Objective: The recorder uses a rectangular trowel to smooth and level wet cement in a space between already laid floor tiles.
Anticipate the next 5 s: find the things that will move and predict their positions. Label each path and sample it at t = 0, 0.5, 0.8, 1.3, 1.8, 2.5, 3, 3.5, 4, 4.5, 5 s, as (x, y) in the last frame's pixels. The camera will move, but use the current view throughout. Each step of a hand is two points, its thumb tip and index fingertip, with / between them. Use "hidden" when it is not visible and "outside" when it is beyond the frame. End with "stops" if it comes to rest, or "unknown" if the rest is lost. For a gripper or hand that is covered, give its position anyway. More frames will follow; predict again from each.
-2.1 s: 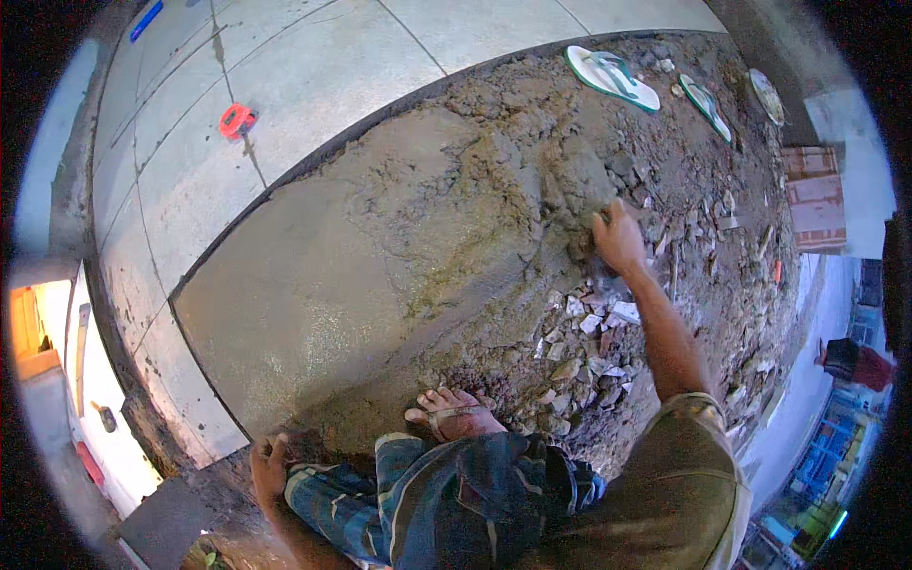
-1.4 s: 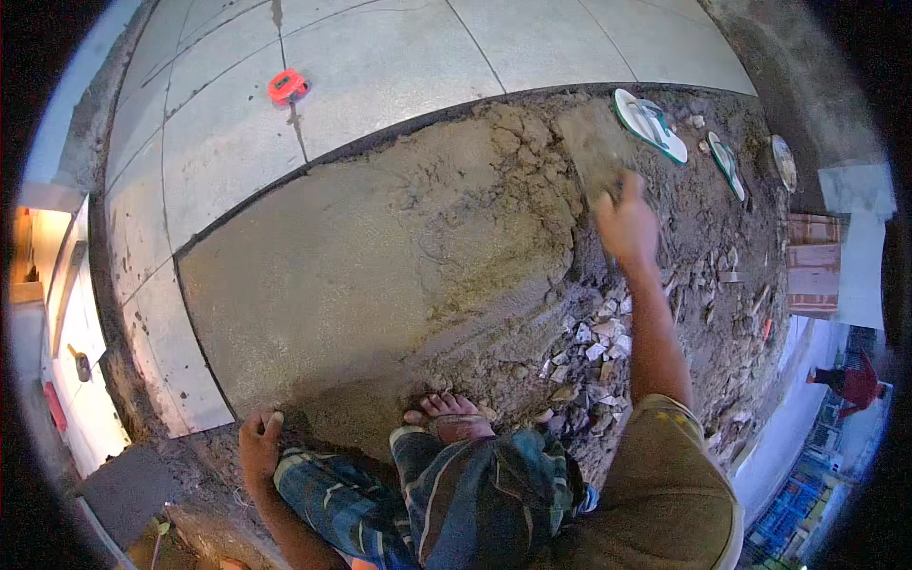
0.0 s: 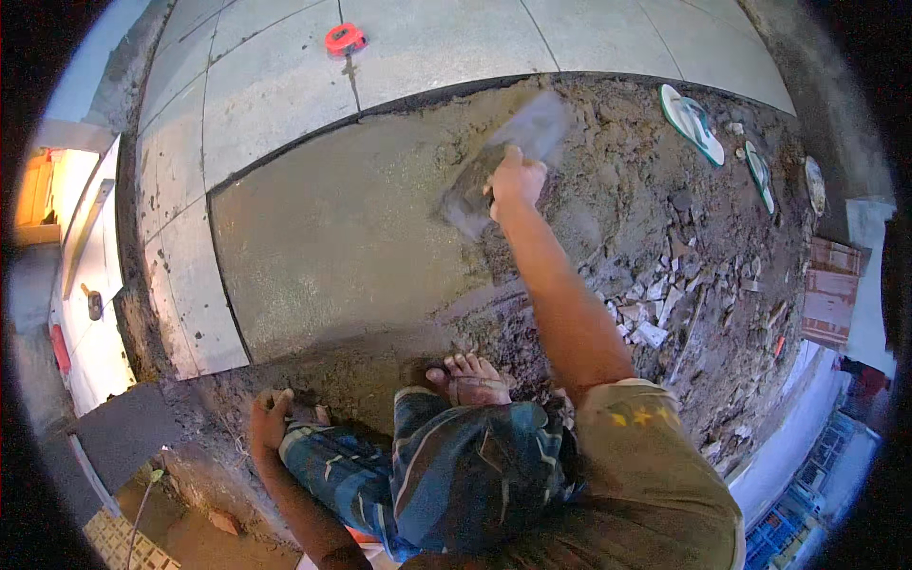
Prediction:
rectangular metal trowel: (503, 162) (558, 146) (562, 163) (493, 172) (667, 233) (508, 113) (438, 180) (475, 155) (542, 142) (404, 189) (453, 94)
left hand: (288, 393)/(284, 407) (283, 393)/(280, 408) (287, 400)/(282, 412) (284, 402)/(286, 417) (283, 401)/(273, 419) (292, 396)/(281, 414) (291, 404)/(284, 420) (290, 411)/(284, 426) (285, 426)/(281, 436) (290, 427)/(280, 436) (292, 408)/(284, 424)
right hand: (514, 152)/(513, 166) (559, 144)/(571, 141) (572, 160)/(583, 162) (487, 152)/(500, 166) (662, 231)/(672, 232) (520, 131)/(531, 117) (449, 158)/(461, 161) (487, 159)/(497, 150) (539, 143)/(545, 139) (409, 184)/(423, 177) (431, 90)/(447, 82)

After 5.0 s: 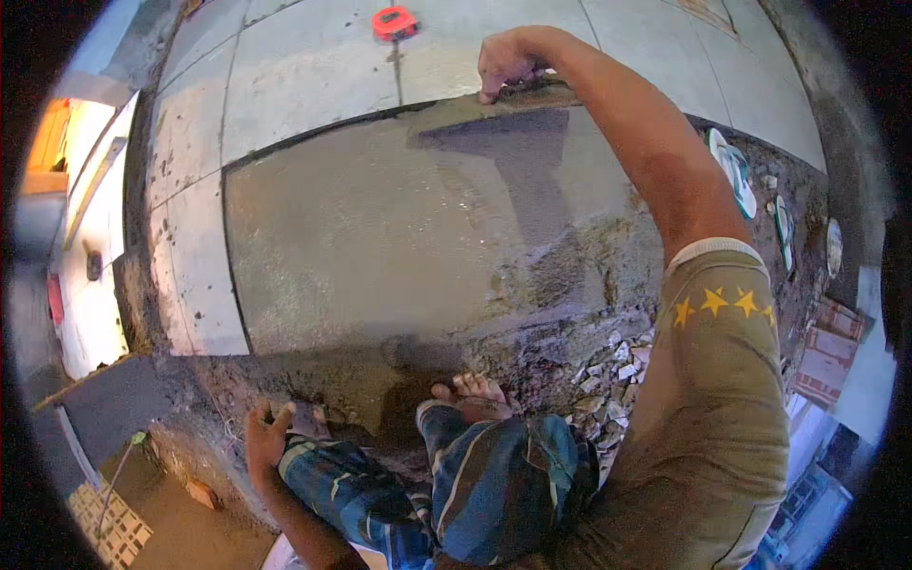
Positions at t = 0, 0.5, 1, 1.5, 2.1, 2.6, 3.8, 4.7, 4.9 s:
rectangular metal trowel: (502, 104) (674, 138) (644, 209) (682, 346) (660, 326) (663, 225) (554, 252) (554, 291) (521, 179)
left hand: (290, 409)/(280, 423) (292, 400)/(278, 410) (290, 400)/(271, 416) (281, 389)/(263, 405) (293, 370)/(278, 383) (289, 387)/(276, 399) (293, 403)/(279, 417) (293, 402)/(279, 414) (290, 406)/(275, 421)
right hand: (478, 95)/(497, 89) (676, 133)/(688, 137) (648, 193)/(646, 204) (680, 339)/(685, 342) (664, 323)/(668, 328) (668, 228)/(677, 228) (565, 260)/(573, 249) (566, 293)/(575, 280) (536, 184)/(547, 172)

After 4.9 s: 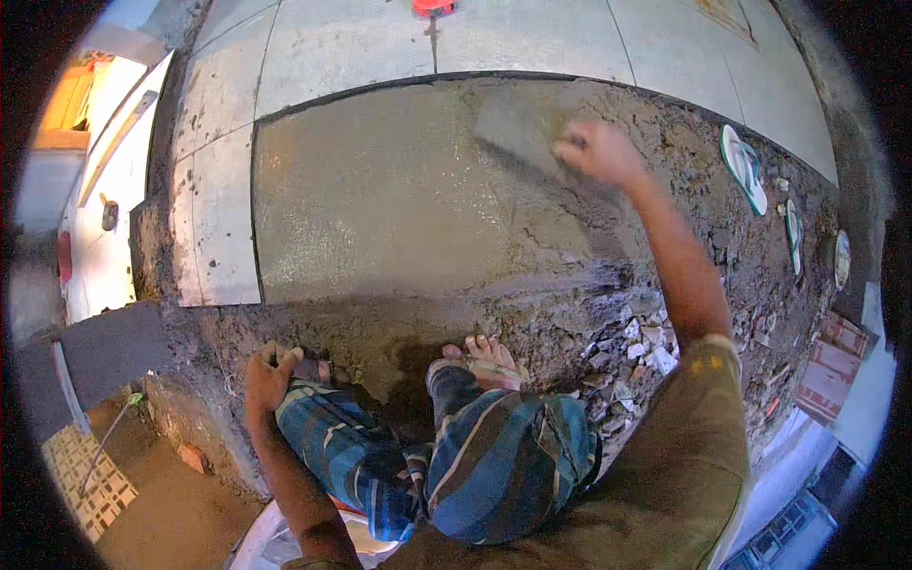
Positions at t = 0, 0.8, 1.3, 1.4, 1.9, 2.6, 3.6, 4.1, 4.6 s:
rectangular metal trowel: (544, 148) (515, 281) (595, 258) (632, 267) (557, 252) (590, 271) (588, 232) (633, 241) (656, 257)
left hand: (296, 353)/(279, 369) (292, 351)/(279, 367) (289, 342)/(275, 356) (287, 346)/(274, 360) (298, 353)/(287, 365) (280, 373)/(274, 385) (284, 344)/(267, 357) (284, 339)/(270, 352) (278, 348)/(265, 362)
right hand: (558, 153)/(569, 145) (522, 299)/(535, 291) (590, 279)/(600, 277) (627, 280)/(636, 278) (563, 255)/(569, 253) (576, 280)/(589, 268) (576, 255)/(577, 249) (634, 254)/(630, 249) (664, 250)/(662, 245)

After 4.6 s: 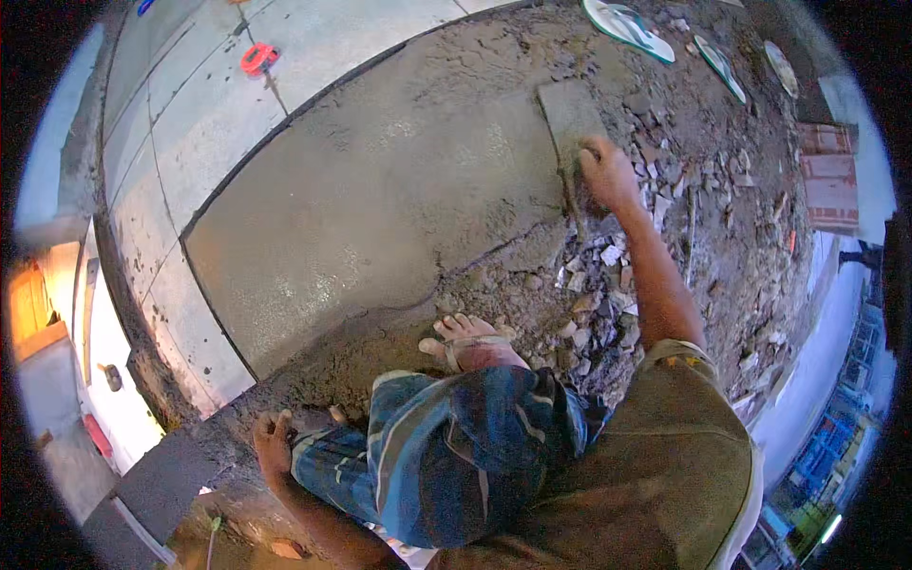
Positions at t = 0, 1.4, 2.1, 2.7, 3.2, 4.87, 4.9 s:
rectangular metal trowel: (580, 154) (560, 78) (586, 95) (602, 146) (578, 153) (507, 80) (529, 84)
left hand: (283, 412)/(280, 430) (295, 411)/(289, 425) (287, 396)/(283, 411) (285, 383)/(277, 399) (295, 371)/(287, 386) (297, 410)/(292, 421) (299, 408)/(295, 420)
right hand: (581, 143)/(580, 139) (566, 62)/(572, 76) (589, 89)/(579, 86) (614, 148)/(602, 141) (597, 162)/(599, 162) (484, 76)/(495, 79) (511, 72)/(522, 74)

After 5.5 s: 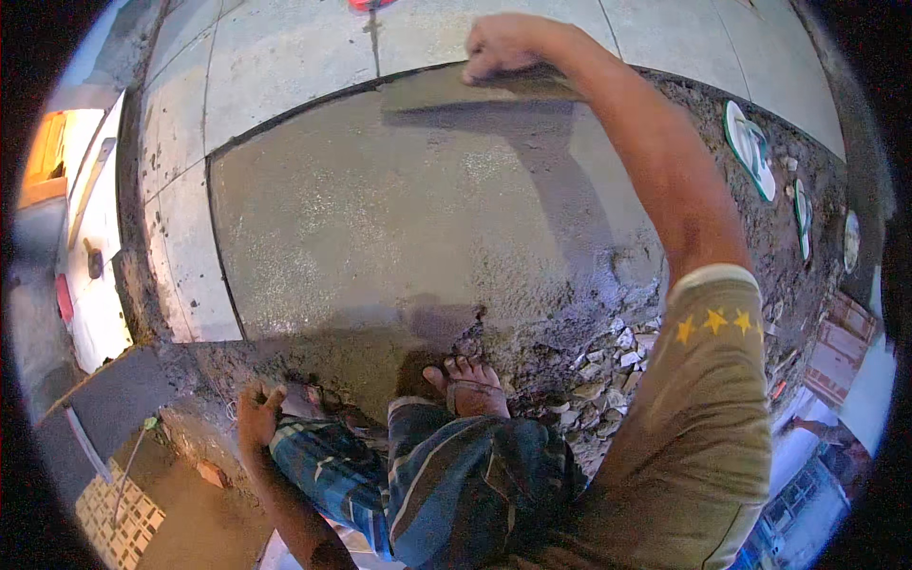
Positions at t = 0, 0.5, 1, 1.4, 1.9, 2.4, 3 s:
rectangular metal trowel: (477, 88) (696, 106) (603, 101) (586, 107) (446, 216) (652, 279) (431, 310)
left hand: (284, 388)/(273, 397) (278, 408)/(273, 415) (280, 394)/(273, 404) (284, 392)/(274, 402) (278, 376)/(268, 391) (275, 381)/(266, 395) (277, 392)/(267, 406)
right hand: (476, 79)/(496, 64) (699, 102)/(722, 102) (614, 101)/(623, 92) (591, 119)/(609, 111) (468, 219)/(487, 205) (656, 272)/(663, 275) (449, 317)/(461, 298)

